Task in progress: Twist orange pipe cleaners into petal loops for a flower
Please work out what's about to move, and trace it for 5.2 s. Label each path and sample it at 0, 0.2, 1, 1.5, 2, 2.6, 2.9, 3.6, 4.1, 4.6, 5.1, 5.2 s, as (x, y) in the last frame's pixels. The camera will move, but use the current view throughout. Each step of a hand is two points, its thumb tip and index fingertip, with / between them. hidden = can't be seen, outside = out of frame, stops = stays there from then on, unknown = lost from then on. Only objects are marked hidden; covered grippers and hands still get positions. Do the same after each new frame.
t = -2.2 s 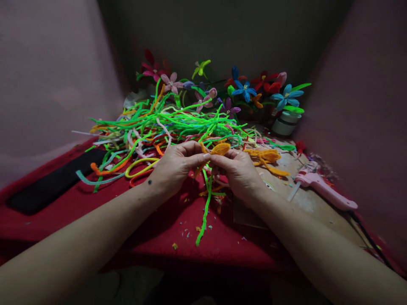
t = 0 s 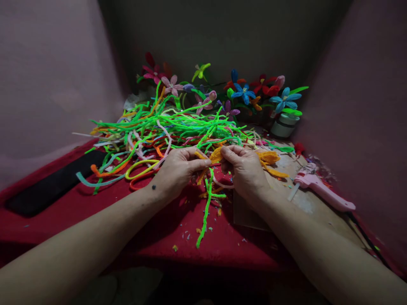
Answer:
orange pipe cleaner petal: (216, 155) (213, 154) (215, 158) (217, 158) (215, 155) (220, 149) (219, 151) (221, 152) (220, 153) (221, 154) (222, 151) (223, 150)
left hand: (214, 163)/(209, 166) (212, 161)/(208, 165) (215, 160)/(219, 152) (216, 161)/(220, 155) (213, 155)/(215, 152) (213, 157)/(209, 154) (215, 159)/(211, 157) (211, 156)/(211, 162) (210, 163)/(205, 168) (208, 167)/(206, 173) (204, 165)/(208, 165) (200, 162)/(209, 155)
right hand: (220, 147)/(222, 156) (218, 148)/(217, 153) (217, 149)/(219, 161) (220, 150)/(225, 162) (222, 146)/(221, 150) (215, 152)/(215, 156) (212, 156)/(214, 161) (214, 158)/(215, 163) (214, 158)/(212, 164) (214, 162)/(219, 170) (212, 156)/(219, 167) (214, 155)/(220, 165)

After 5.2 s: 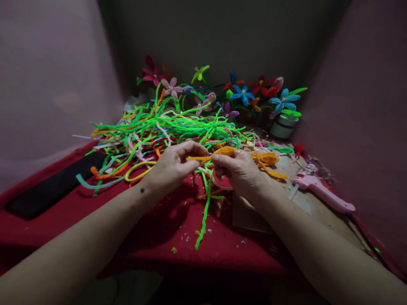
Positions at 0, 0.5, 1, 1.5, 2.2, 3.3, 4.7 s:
orange pipe cleaner petal: (221, 152) (218, 153) (219, 154) (219, 151) (223, 148) (225, 148) (277, 157)
left hand: (199, 164)/(207, 157) (208, 162)/(207, 176) (207, 167)/(207, 172) (208, 163)/(213, 173) (216, 164)/(211, 172) (223, 160)/(216, 169) (271, 165)/(265, 165)
right hand: (212, 157)/(219, 166) (208, 164)/(208, 167) (210, 160)/(213, 166) (209, 158)/(212, 163) (218, 147)/(217, 154) (224, 143)/(219, 144) (200, 176)/(195, 180)

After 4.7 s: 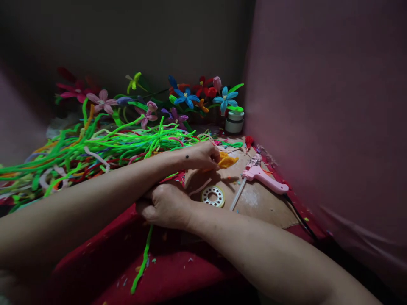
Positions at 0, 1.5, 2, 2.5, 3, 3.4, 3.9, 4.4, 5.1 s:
orange pipe cleaner petal: (223, 158) (212, 144) (216, 141) (221, 153) hidden hidden hidden hidden hidden
left hand: (219, 168)/(215, 168) (209, 150)/(206, 152) (210, 146)/(208, 151) (211, 146)/(212, 149) (53, 133)/(63, 137) (79, 168)/(87, 167) (119, 181)/(127, 182) (146, 163)/(153, 158) (142, 160)/(144, 160)
right hand: (139, 204)/(137, 208) (136, 201)/(141, 208) (135, 205)/(139, 208) (137, 207)/(144, 214) (141, 202)/(154, 212) (133, 209)/(151, 219) stops

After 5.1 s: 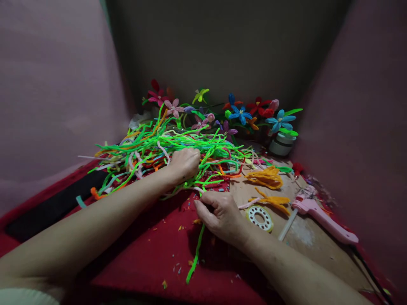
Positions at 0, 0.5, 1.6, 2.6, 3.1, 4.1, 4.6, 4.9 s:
long orange pipe cleaner: hidden (181, 138) (234, 141) (214, 144) (187, 154) (188, 159) (191, 159) (194, 167)
left hand: (196, 161)/(195, 161) (182, 154)/(180, 157) (185, 152)/(189, 152) (209, 157)/(208, 162) (193, 151)/(194, 156) (190, 153)/(194, 157) (159, 136)/(166, 135) (164, 136)/(168, 135)
right hand: (197, 203)/(210, 216) (198, 201)/(213, 215) (273, 137)/(259, 145) (238, 145)/(237, 143) (247, 147)/(237, 152) (237, 156)/(238, 160) (238, 156)/(243, 162) (240, 158)/(245, 160)

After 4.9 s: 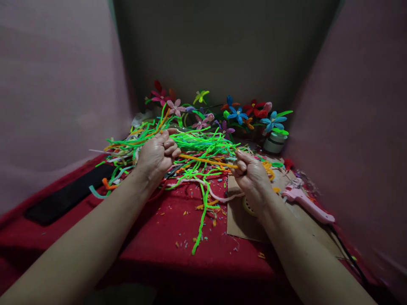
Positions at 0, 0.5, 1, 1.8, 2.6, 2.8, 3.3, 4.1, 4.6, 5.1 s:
long orange pipe cleaner: (197, 159) (203, 159) (205, 158) (195, 151) (179, 140) (175, 136) (195, 142) (195, 141) (195, 143) (196, 144)
red-handled scissors: (170, 175) (170, 175) (170, 175) hidden hidden hidden (164, 178) (160, 175) (181, 180) (183, 180)
left hand: (170, 132)/(175, 131) (168, 135)/(172, 132) (168, 139)/(171, 135) (205, 153)/(208, 155) (184, 139)/(188, 142) (184, 138)/(187, 142) (160, 182)/(157, 187) (157, 184)/(162, 174) (159, 188)/(177, 170) (161, 190)/(178, 172)
right hand: (237, 151)/(242, 153) (244, 147)/(247, 148) (248, 150)/(252, 148) (238, 150)/(239, 148) (216, 167)/(219, 162) (209, 177)/(210, 177) (212, 168)/(214, 167) (212, 167)/(214, 165) (212, 167)/(213, 167) (211, 170)/(213, 169)

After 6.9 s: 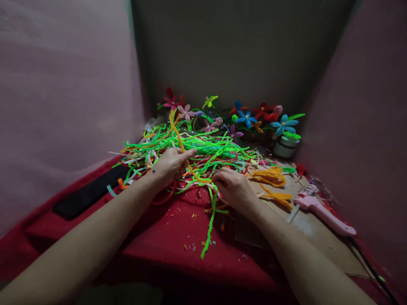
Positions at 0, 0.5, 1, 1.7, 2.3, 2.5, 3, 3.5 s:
long orange pipe cleaner: (182, 149) (182, 152) (201, 165) (206, 167) (204, 160) (199, 165) (195, 162) (194, 166)
left hand: (199, 151)/(188, 160) (198, 153)/(198, 154) (214, 168)/(210, 168) (216, 165)/(213, 163) (213, 163)/(215, 165) (204, 155)/(209, 160) (195, 146)/(199, 148) (199, 146)/(204, 147)
right hand: (215, 180)/(213, 186) (227, 161)/(228, 163) (222, 166)/(223, 165) (214, 175)/(211, 166) (212, 177)/(211, 182) (210, 179)/(215, 190) (206, 185)/(212, 198) (207, 188)/(212, 199)

